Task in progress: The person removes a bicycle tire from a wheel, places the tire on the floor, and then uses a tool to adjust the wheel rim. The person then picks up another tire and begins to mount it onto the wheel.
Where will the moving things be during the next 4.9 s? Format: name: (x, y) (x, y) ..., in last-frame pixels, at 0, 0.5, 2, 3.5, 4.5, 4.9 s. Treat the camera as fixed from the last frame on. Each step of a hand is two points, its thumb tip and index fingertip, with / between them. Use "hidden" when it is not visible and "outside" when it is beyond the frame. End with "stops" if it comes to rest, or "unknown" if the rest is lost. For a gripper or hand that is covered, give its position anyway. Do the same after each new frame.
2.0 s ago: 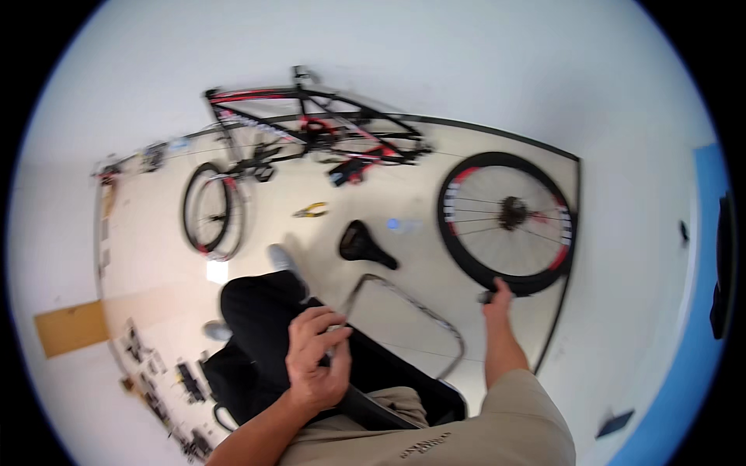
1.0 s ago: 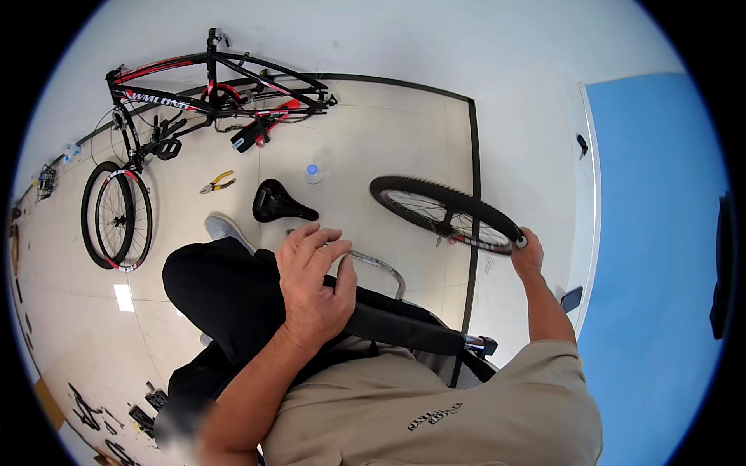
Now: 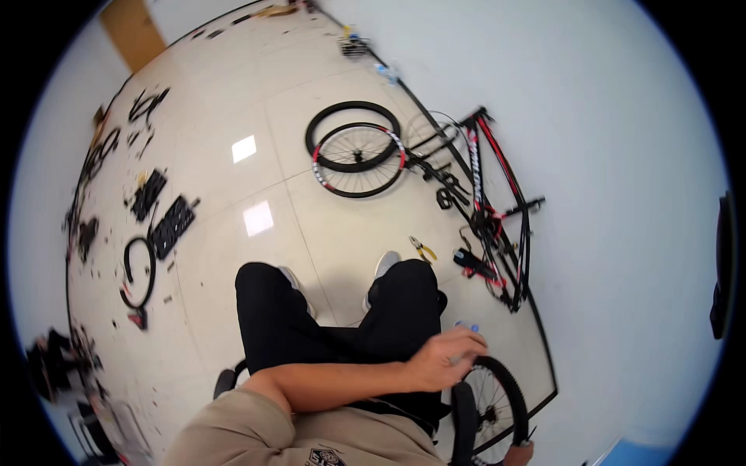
rear bicycle wheel with knobby black tire: (487, 414) (557, 387) (313, 221) (327, 227) (325, 240) (336, 250)
grey-handled screwdriver: (527, 443) (605, 412) (369, 232) (385, 203) (366, 203) (364, 216)
left hand: (468, 355)/(481, 351) (317, 256)/(320, 247) (327, 216)/(314, 218) (317, 205)/(300, 198) (316, 251)/(296, 238) (323, 243)/(287, 236)
right hand: (517, 445)/(523, 444) (593, 414)/(603, 407) (360, 237)/(364, 225) (379, 203)/(376, 207) (364, 209)/(362, 214) (359, 216)/(358, 227)

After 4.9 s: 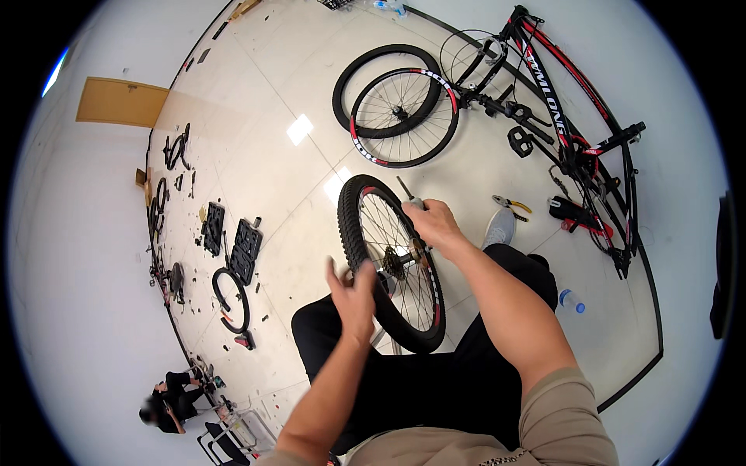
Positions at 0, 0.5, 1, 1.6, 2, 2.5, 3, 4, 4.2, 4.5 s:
grey-handled screwdriver: (417, 205) (410, 205) (396, 244) (382, 254) (375, 258) stops
left hand: (372, 264)/(334, 260) (360, 242)/(368, 251) (343, 250)/(344, 248) (356, 256)/(350, 256) (363, 263)/(355, 260) stops
right hand: (409, 210)/(415, 218) (401, 201)/(398, 206) (399, 250)/(395, 249) (390, 263)/(384, 260) (379, 266)/(376, 263) (376, 268)/(376, 265) (376, 268)/(380, 262) (377, 267)/(380, 262) (375, 270)/(378, 265) (375, 268)/(374, 264)

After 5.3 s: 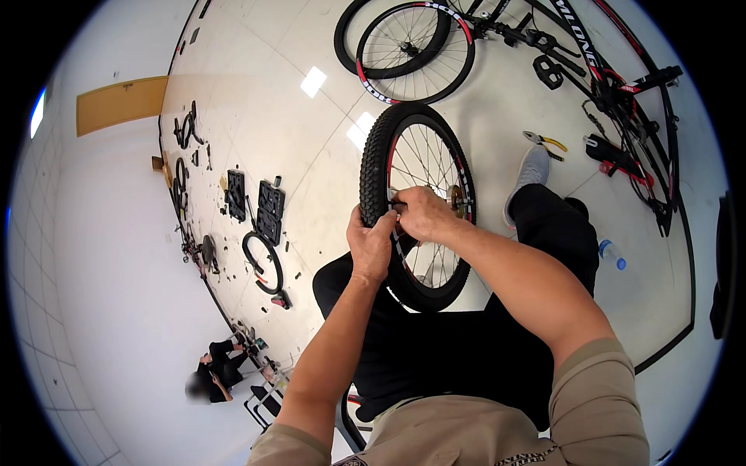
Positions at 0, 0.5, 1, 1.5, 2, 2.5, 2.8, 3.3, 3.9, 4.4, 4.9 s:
rear bicycle wheel with knobby black tire: (417, 206) (418, 205) (444, 164) (440, 141) (433, 138) (432, 142) (432, 143) (429, 144) stops
grey-handled screwdriver: (401, 209) (398, 212) (434, 210) (415, 193) (417, 192) (422, 215) (425, 216) (423, 219) (412, 222) (412, 222) (409, 204)
left hand: (390, 211)/(382, 202) (384, 214)/(369, 201) (392, 178)/(375, 164) (380, 150)/(362, 138) (381, 146)/(363, 138) (383, 151)/(365, 144) (383, 152)/(364, 144) (384, 156)/(361, 148) (377, 161)/(357, 148) (380, 162)/(360, 148) (380, 167)/(360, 153)
right hand: (397, 210)/(398, 209) (396, 216)/(397, 215) (407, 172)/(400, 174) (400, 158)/(391, 158) (401, 162)/(398, 167) (396, 159)/(392, 175) (394, 165)/(390, 169) (395, 169)/(390, 169) (391, 174)/(384, 180) (391, 170)/(382, 179) (393, 171)/(387, 172)

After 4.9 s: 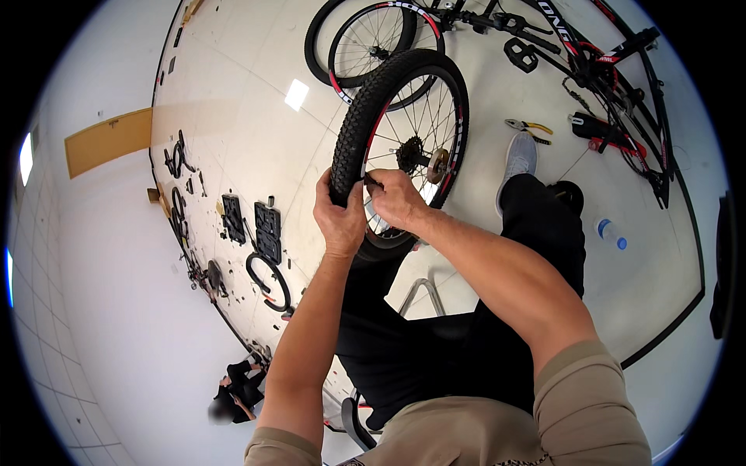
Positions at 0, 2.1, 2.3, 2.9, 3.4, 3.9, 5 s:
rear bicycle wheel with knobby black tire: (401, 155) (402, 175) (401, 173) (417, 171) (418, 168) (417, 169) (418, 175)
grey-handled screwdriver: (394, 214) (450, 103) (455, 90) (484, 76) hidden hidden hidden
left hand: (358, 183)/(338, 171) (402, 178)/(384, 171) (404, 178)/(388, 169) (411, 163)/(410, 162) (405, 154)/(392, 158) (379, 138)/(395, 160) (404, 142)/(398, 139)
right hand: (373, 184)/(368, 186) (406, 172)/(375, 132) (415, 163)/(404, 138) (419, 152)/(430, 127) (420, 147)/(430, 122) (415, 152)/(433, 126) (436, 126)/(442, 104)

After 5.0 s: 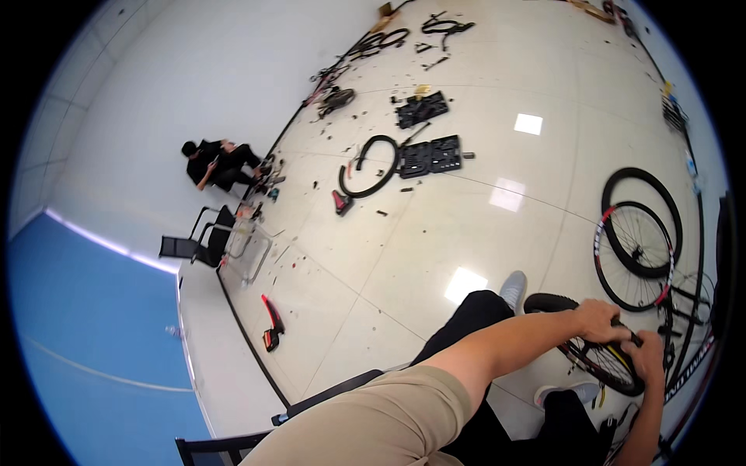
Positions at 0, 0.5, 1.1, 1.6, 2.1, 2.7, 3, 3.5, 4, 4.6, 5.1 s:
rear bicycle wheel with knobby black tire: (589, 344) (591, 339) (598, 340) (599, 347) (595, 345) (575, 352) (576, 360) (579, 364) (577, 363) (574, 364) (581, 366)
grey-handled screwdriver: hidden hidden (590, 389) (567, 369) (571, 362) (551, 381) (551, 395) (560, 394) (562, 404) (565, 417) (601, 403)
left hand: (619, 338)/(608, 320) (596, 343)/(595, 327) (592, 333)/(591, 310) (591, 335)/(588, 315) (586, 339)/(577, 323) (558, 353)/(553, 333) (552, 369)/(548, 351) (546, 377)/(551, 360) (568, 374)/(578, 368) (567, 387)/(583, 375) (580, 398)/(595, 382)
right hand: (624, 350)/(634, 347) (615, 345)/(627, 343) (611, 370)/(617, 362) (595, 348)/(592, 347) (590, 344)/(590, 345) (566, 372)/(569, 371) (559, 376)/(557, 378) (548, 360)/(555, 375) (573, 368)/(573, 382) (576, 377)/(575, 387) (592, 384)/(601, 398)

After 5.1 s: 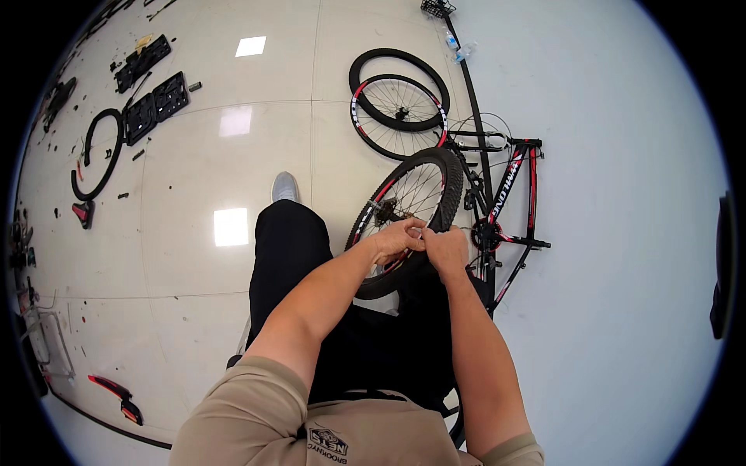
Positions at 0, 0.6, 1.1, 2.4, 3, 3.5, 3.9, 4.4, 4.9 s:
rear bicycle wheel with knobby black tire: (403, 223) (382, 223) (375, 217) (377, 205) (380, 203) stops
grey-handled screwdriver: (449, 242) (443, 244) (430, 236) (415, 218) (428, 213) (432, 214) (432, 212) (434, 215) (429, 210)
left hand: (423, 249)/(426, 229) (419, 225)/(420, 238) (411, 220)/(409, 230) (400, 207)/(405, 213) (400, 215)/(408, 209) (410, 221)/(405, 210) (407, 221)/(404, 213) (409, 222)/(411, 216) (408, 218)/(407, 211)
right hand: (427, 231)/(444, 239) (421, 240)/(423, 238) (409, 234)/(411, 231) (400, 216)/(409, 217) (411, 213)/(416, 213) (418, 214)/(424, 213) stops

